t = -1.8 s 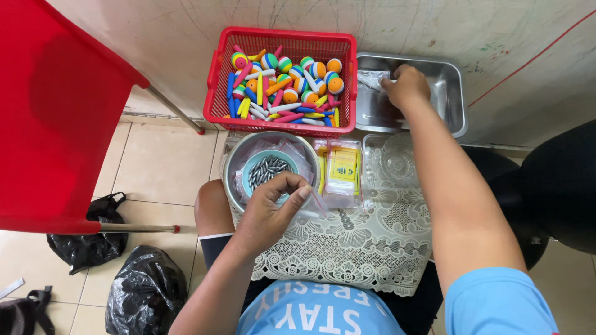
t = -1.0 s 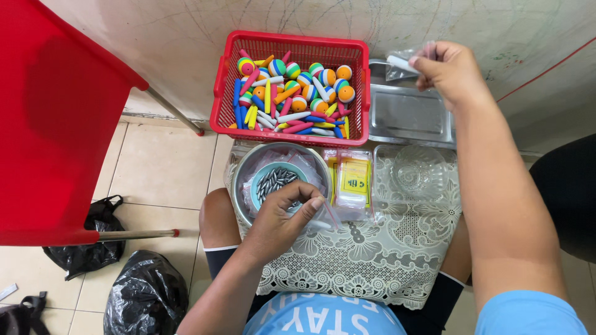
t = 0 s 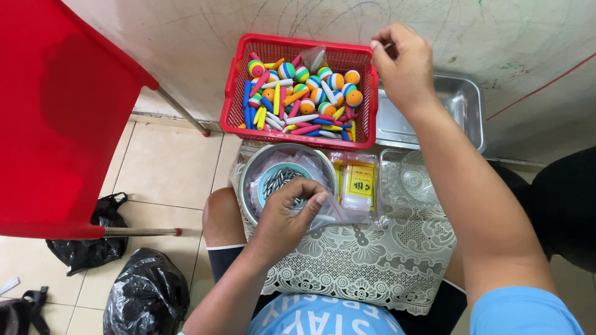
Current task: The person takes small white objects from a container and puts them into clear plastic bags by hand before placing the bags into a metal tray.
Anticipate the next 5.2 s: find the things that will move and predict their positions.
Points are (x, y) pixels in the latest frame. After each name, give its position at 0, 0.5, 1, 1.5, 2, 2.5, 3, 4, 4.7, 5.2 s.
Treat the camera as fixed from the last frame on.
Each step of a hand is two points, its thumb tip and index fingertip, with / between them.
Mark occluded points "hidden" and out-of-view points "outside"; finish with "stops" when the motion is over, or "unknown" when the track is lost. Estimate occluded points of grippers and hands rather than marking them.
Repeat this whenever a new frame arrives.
clear plastic bag with white float: (328, 211) (344, 211) (349, 222) (354, 228) (349, 229) (354, 231) (354, 230) (343, 225) (345, 232) (344, 235)
left hand: (325, 195)/(324, 201) (341, 193)/(339, 194) (352, 210)/(350, 211) (358, 217)/(357, 218) (361, 224)/(359, 222) (361, 227)/(357, 231) (360, 222)/(354, 224) (346, 204)/(340, 207) (356, 228)/(353, 223) (349, 226)/(340, 229)
right hand: (376, 43)/(373, 48) (368, 223)/(362, 212) (359, 230)/(359, 229) (361, 235)/(361, 223) (354, 226)/(355, 222) (358, 230)/(355, 230) (357, 235)/(354, 235) (351, 236)/(349, 237) (352, 231)/(349, 233) (355, 239)/(357, 246)

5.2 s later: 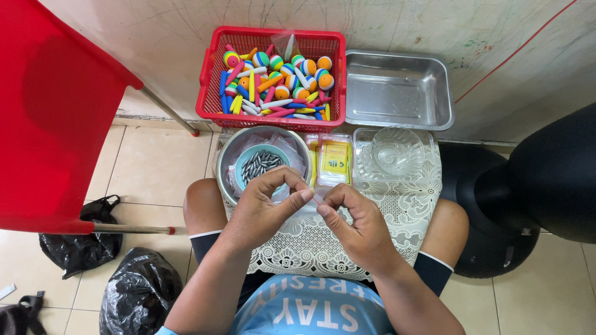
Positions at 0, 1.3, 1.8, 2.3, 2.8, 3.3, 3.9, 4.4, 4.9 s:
clear plastic bag with white float: (310, 203) (348, 164) (385, 72) (369, 74) (362, 82) (355, 79) (355, 78) (361, 81) (361, 81)
left hand: (313, 193)/(305, 197) (298, 178)/(304, 173) (271, 180)/(277, 175) (256, 179)/(263, 176) (255, 180)/(262, 176) (252, 177)/(258, 174) (244, 178)/(251, 175) (239, 171)/(240, 171) (269, 175)/(266, 164)
right hand: (322, 207)/(325, 215) (369, 167)/(368, 166) (399, 81)/(401, 79) (381, 76)/(382, 78) (374, 78)/(381, 84) (360, 82)/(363, 79) (358, 81)/(362, 77) (380, 88)/(381, 88) (392, 186)/(386, 187)

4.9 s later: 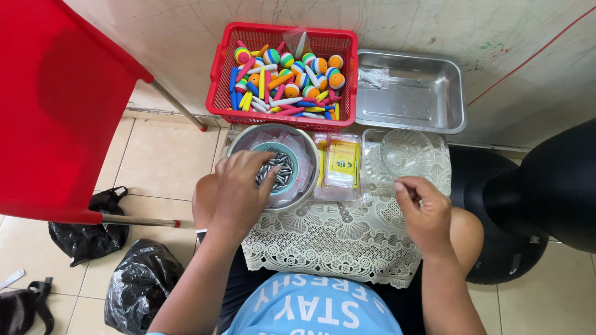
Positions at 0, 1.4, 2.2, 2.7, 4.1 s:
small clear zip bag: hidden hidden hidden (290, 139) (320, 164)
left hand: (277, 168)/(274, 157) (291, 138)/(297, 141) (291, 144)/(296, 140) (294, 145)/(298, 140) (298, 147)/(300, 134)
right hand: (400, 184)/(394, 185) (352, 211)/(347, 213) (352, 211)/(347, 213) (352, 209)/(348, 212) (348, 175)/(344, 175)

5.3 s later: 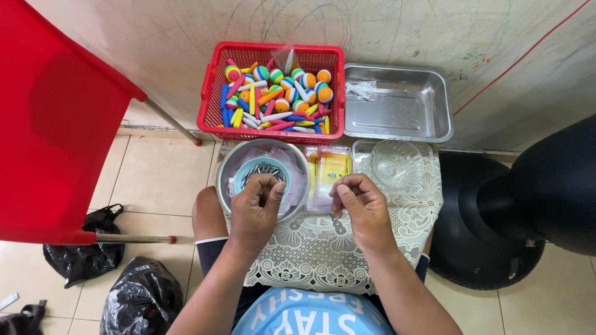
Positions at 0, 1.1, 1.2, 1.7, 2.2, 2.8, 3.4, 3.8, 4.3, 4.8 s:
small clear zip bag: (307, 191) (311, 164) (315, 163) (317, 166) (310, 174) (311, 167) (312, 162) (321, 168) (320, 175) (309, 198)
left hand: (278, 183)/(278, 186) (298, 165)/(296, 161) (302, 166)/(299, 164) (297, 165)/(295, 166) (276, 168)/(267, 157) (321, 193)/(306, 141) (299, 158)/(298, 144) (309, 163)/(307, 151) (312, 172)/(304, 156) (315, 180)/(313, 182)
right hand: (342, 187)/(338, 186) (332, 160)/(331, 155) (335, 159)/(333, 155) (344, 154)/(338, 158) (342, 157)/(335, 172) (323, 161)/(324, 170) (328, 174)/(348, 154) (338, 176)/(347, 162) (333, 180)/(337, 176) (324, 193)/(316, 190)

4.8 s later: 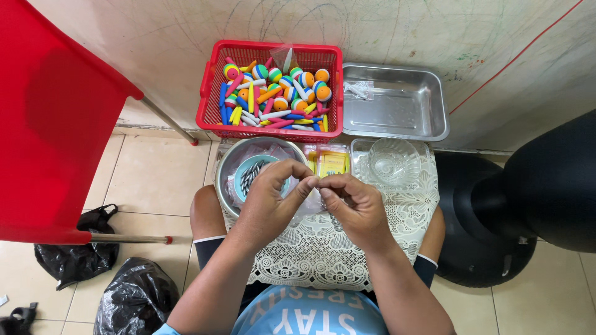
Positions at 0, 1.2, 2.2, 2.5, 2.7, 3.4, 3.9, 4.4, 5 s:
small clear zip bag: (310, 196) (293, 209) (308, 195) (313, 202) (314, 203) (291, 194) (222, 182) (232, 185) (236, 183)
left hand: (317, 179)/(315, 181) (295, 185)/(293, 187) (309, 203)/(312, 176) (312, 199)/(318, 184) (312, 200)/(319, 187) (298, 196)/(295, 178) (239, 173)/(231, 164) (247, 177)/(238, 174) (255, 177)/(243, 171)
right hand: (325, 192)/(316, 189) (304, 223)/(300, 214) (319, 195)/(304, 193) (312, 201)/(308, 197) (313, 203)/(310, 202) (321, 193)/(310, 193) (341, 177)/(329, 178) (363, 171)/(352, 172) (366, 167)/(358, 163)

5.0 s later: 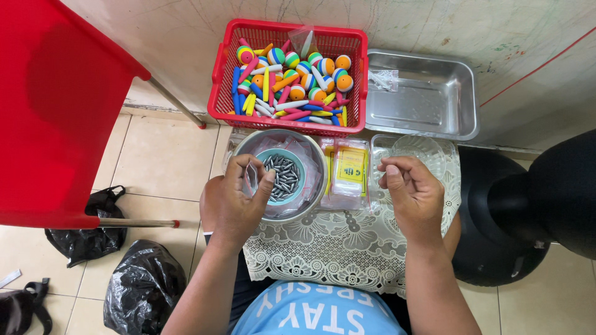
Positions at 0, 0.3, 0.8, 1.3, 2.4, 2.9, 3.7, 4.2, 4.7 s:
small clear zip bag: (250, 180) (232, 175) (243, 181) (251, 183) (255, 188) (265, 193) (323, 202) (339, 209) (352, 218)
white tapered foam float: (319, 77) (319, 77) (319, 77) (319, 77) hidden (336, 92) (376, 199) (354, 217) (358, 225)
left hand: (271, 174)/(258, 166) (253, 166)/(237, 162) (261, 174)/(250, 165) (271, 177)/(257, 167) (275, 181)/(261, 169) (289, 195)/(269, 178) (341, 207)/(330, 184) (355, 219)/(345, 194) (348, 213)/(361, 201)
right hand: (391, 167)/(382, 162) (380, 156)/(378, 147) (331, 109)/(332, 100) (326, 90)/(330, 79) (315, 71)/(316, 72) (335, 100)/(338, 71) (391, 207)/(397, 190) (363, 230)/(365, 219) (344, 224)/(357, 225)

